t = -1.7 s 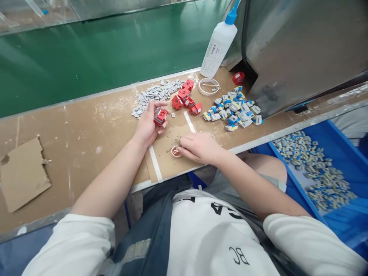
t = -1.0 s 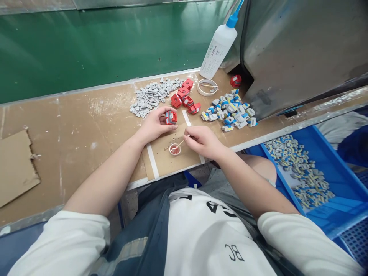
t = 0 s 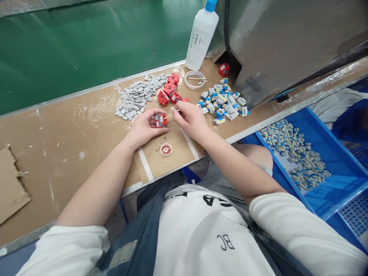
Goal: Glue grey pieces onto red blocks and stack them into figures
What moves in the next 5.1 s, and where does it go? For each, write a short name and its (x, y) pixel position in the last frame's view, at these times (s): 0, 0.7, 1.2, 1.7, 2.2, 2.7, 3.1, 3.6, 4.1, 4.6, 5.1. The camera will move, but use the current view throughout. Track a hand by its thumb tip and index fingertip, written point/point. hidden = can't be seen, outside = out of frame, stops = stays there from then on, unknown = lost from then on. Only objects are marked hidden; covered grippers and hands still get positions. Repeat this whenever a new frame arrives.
thin glue applicator stick: (172, 113) (167, 109) (165, 113) (166, 107) (169, 112) (167, 114) (166, 113) (169, 138) (168, 143) (172, 118) (170, 117)
right hand: (172, 111)/(180, 117) (165, 110)/(174, 117) (164, 113)/(177, 119) (165, 106)/(178, 116) (168, 110)/(183, 115) (168, 114)/(182, 118) (165, 108)/(180, 117) (166, 131)/(183, 139) (166, 141)/(181, 146) (175, 107)/(183, 124) (172, 108)/(181, 123)

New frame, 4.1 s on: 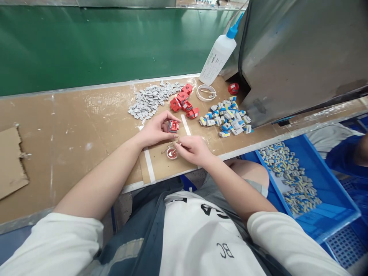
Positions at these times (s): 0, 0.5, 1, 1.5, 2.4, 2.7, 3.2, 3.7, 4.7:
red block with grey stripe: (171, 126) (172, 129) (173, 130) (173, 129) (171, 125) (171, 126) (166, 121) stops
thin glue applicator stick: (176, 147) (185, 124) (182, 123) (184, 126) (174, 153) (176, 156) stops
grey, yellow and blue toy piece: (202, 121) (202, 121) (202, 121) (202, 121) (202, 121) (204, 121) (193, 115) (169, 115) (166, 112)
left hand: (179, 138)/(178, 123) (179, 141)/(177, 126) (179, 141)/(177, 127) (179, 140)/(176, 126) (178, 136)/(174, 122) (178, 136)/(174, 122) (176, 128)/(174, 111) (170, 129)/(167, 103) unknown
right hand: (174, 145)/(187, 152) (189, 115)/(193, 132) (186, 115)/(190, 130) (186, 117)/(191, 131) (175, 149)/(187, 151) (200, 125)/(201, 119) (191, 121)/(188, 111) (170, 122)/(164, 107) (173, 128)/(160, 103)

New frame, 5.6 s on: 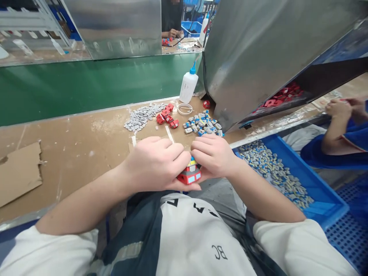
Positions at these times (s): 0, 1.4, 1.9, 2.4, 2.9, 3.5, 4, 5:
red block with grey stripe: (190, 176) (190, 171) (190, 179) (190, 177) (192, 175) (193, 177) (196, 181) hidden
grey, yellow and blue toy piece: (192, 163) (195, 162) (200, 170) (198, 168) (201, 164) (202, 167) (205, 171) (200, 155)
left hand: (200, 184)/(174, 168) (202, 175)/(199, 154) (200, 178)/(196, 164) (198, 175)/(194, 163) (205, 180)/(204, 161) (208, 184)/(200, 163) (207, 182)/(202, 166) (197, 160)/(202, 151)
right hand: (184, 184)/(193, 163) (192, 174)/(190, 161) (197, 172)/(201, 175) (194, 171)/(199, 174) (199, 169)/(184, 168) (199, 171)/(183, 165) (200, 174)/(189, 170) (198, 157)/(188, 152)

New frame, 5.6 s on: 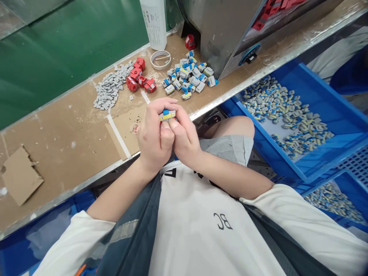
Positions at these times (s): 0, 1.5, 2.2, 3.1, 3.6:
red block with grey stripe: hidden (162, 118) (165, 126) (172, 177) (172, 175)
grey, yellow and blue toy piece: (167, 115) (162, 103) (166, 113) (170, 162) (171, 161)
left hand: (169, 122)/(177, 112) (172, 123)/(166, 97) (175, 138)/(160, 111) (183, 185)/(149, 168) (183, 183)/(152, 167)
right hand: (170, 118)/(159, 114) (162, 134)/(161, 100) (168, 134)/(156, 103) (172, 171)/(185, 160) (171, 178)/(184, 160)

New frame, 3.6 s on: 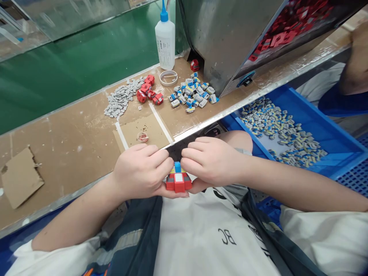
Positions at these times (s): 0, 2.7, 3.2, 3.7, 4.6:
red block with grey stripe: (179, 182) hidden hidden (182, 218) (176, 157)
grey, yellow and blue toy piece: (178, 168) (198, 223) (189, 209) (182, 197) (177, 146)
left hand: (190, 189)/(160, 172) (185, 202)/(166, 220) unknown
right hand: (178, 184)/(190, 168) (169, 207)/(199, 201) unknown

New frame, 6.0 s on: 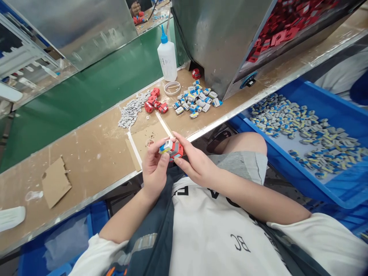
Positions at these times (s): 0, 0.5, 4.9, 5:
red block with grey stripe: (177, 149) (174, 167) (180, 164) (178, 166)
grey, yellow and blue toy piece: (166, 146) (164, 171) (171, 170) (169, 172)
left hand: (167, 155)/(166, 142) (157, 138)/(184, 138) (171, 146)/(177, 156) (165, 141)/(180, 160)
right hand: (175, 161)/(170, 133) (168, 173)/(160, 155) (177, 169)/(168, 148) (178, 173)/(169, 149)

